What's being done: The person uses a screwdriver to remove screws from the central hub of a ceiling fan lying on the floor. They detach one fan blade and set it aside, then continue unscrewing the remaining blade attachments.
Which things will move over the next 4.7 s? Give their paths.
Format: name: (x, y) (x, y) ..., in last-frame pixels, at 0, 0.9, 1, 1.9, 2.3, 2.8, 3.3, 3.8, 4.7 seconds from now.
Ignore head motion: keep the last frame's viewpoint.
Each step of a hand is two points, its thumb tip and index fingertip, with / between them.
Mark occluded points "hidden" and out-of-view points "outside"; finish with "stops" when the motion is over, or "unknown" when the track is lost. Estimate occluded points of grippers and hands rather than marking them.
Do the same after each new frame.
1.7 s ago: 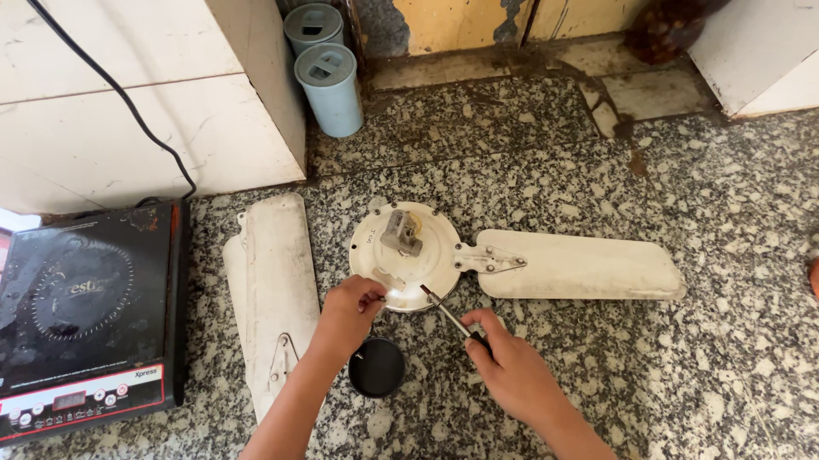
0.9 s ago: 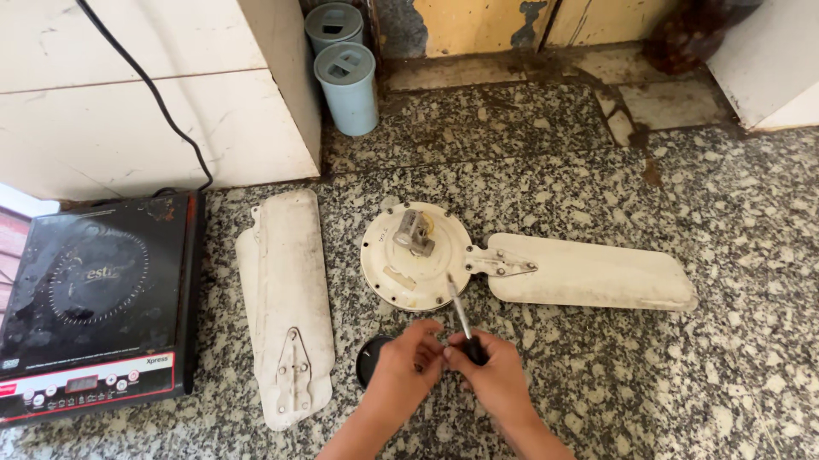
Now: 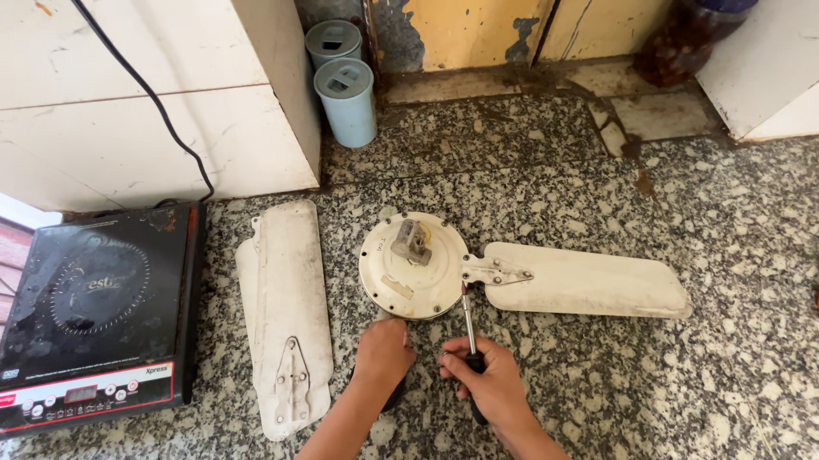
black-handled screwdriver: (473, 351) (458, 341) (457, 342) (436, 342) (456, 341) (461, 344) (459, 337) (432, 317) (400, 301)
small metal screw: hidden (422, 342) (421, 343) (404, 342) (389, 309) stops
left hand: (406, 351)/(402, 346) (419, 344)/(423, 336) (419, 344)/(423, 336) (397, 341)/(400, 335) (383, 304)/(386, 306) (383, 301)/(384, 304) (383, 306)/(384, 299) (390, 311)/(385, 301) (390, 312)/(387, 304)
right hand: (447, 356)/(446, 349) (427, 346)/(428, 337) (426, 347)/(426, 337) (409, 347)/(405, 338) (429, 342)/(426, 337) (436, 347)/(433, 342) (457, 359)/(450, 321) (436, 331)/(429, 303) (443, 321)/(411, 301)

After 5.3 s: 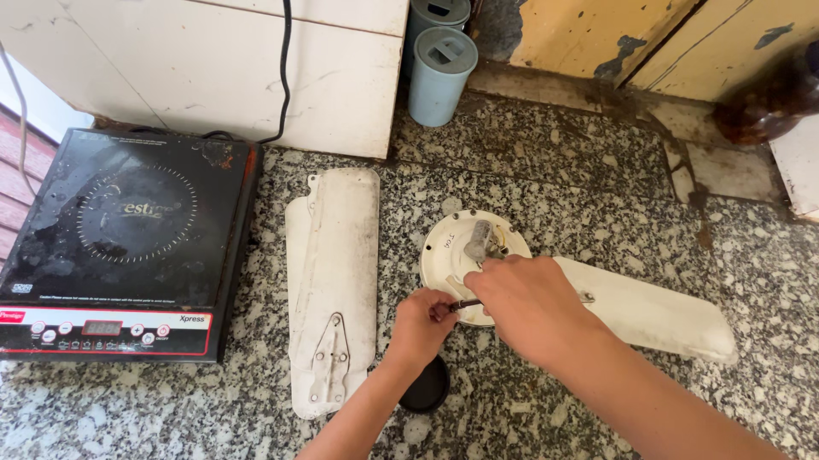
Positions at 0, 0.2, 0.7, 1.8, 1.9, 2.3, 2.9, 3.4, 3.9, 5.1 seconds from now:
black-handled screwdriver: (476, 302) (476, 302) (482, 309) (477, 311) (479, 308) (489, 304) (490, 292) (496, 300) (498, 293) (501, 287)
white ceiling fan hub with attached blade: (486, 259) (486, 259) (486, 259) (486, 259) (486, 259) (493, 251) (503, 249) (502, 243) (508, 248) (518, 256)
left hand: (453, 316)/(450, 303) (456, 318)/(454, 305) (457, 319)/(455, 307) (462, 320)/(462, 308) (464, 321)/(463, 306) (475, 316)/(474, 301) (474, 307)/(475, 294) (477, 309)/(475, 292) (477, 310)/(479, 297) (482, 311)/(481, 297)
right hand: (503, 312)/(491, 299) (513, 313)/(492, 299) (498, 318)/(505, 310) (471, 328)/(478, 283) (476, 322)/(475, 287) (478, 324)/(483, 281) (495, 303)/(510, 281) (501, 301)/(479, 271) (492, 299)/(501, 251) (501, 307)/(537, 295)

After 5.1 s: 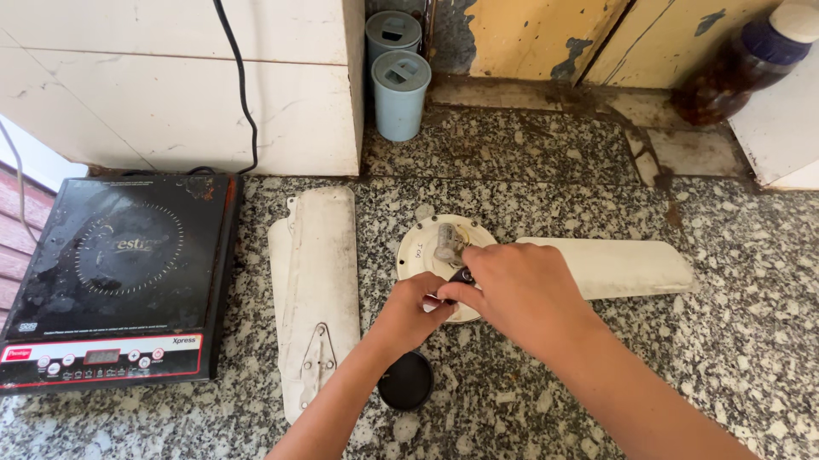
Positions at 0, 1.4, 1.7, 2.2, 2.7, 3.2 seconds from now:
black-handled screwdriver: (458, 281) (453, 290) (454, 289) (460, 296) (460, 317) (481, 327)
white ceiling fan hub with attached blade: (467, 250) (466, 253) (466, 253) (466, 253) (481, 270) (487, 276)
left hand: (453, 308)/(451, 295) (453, 305)/(452, 292) (455, 305)/(452, 292) (414, 289)/(395, 257) (419, 297)/(411, 294) (413, 291)/(399, 281)
right hand: (459, 299)/(493, 286) (474, 295)/(441, 263) (473, 297)/(459, 276) (500, 305)/(482, 290) (492, 335)/(491, 334) (487, 343)/(500, 335)

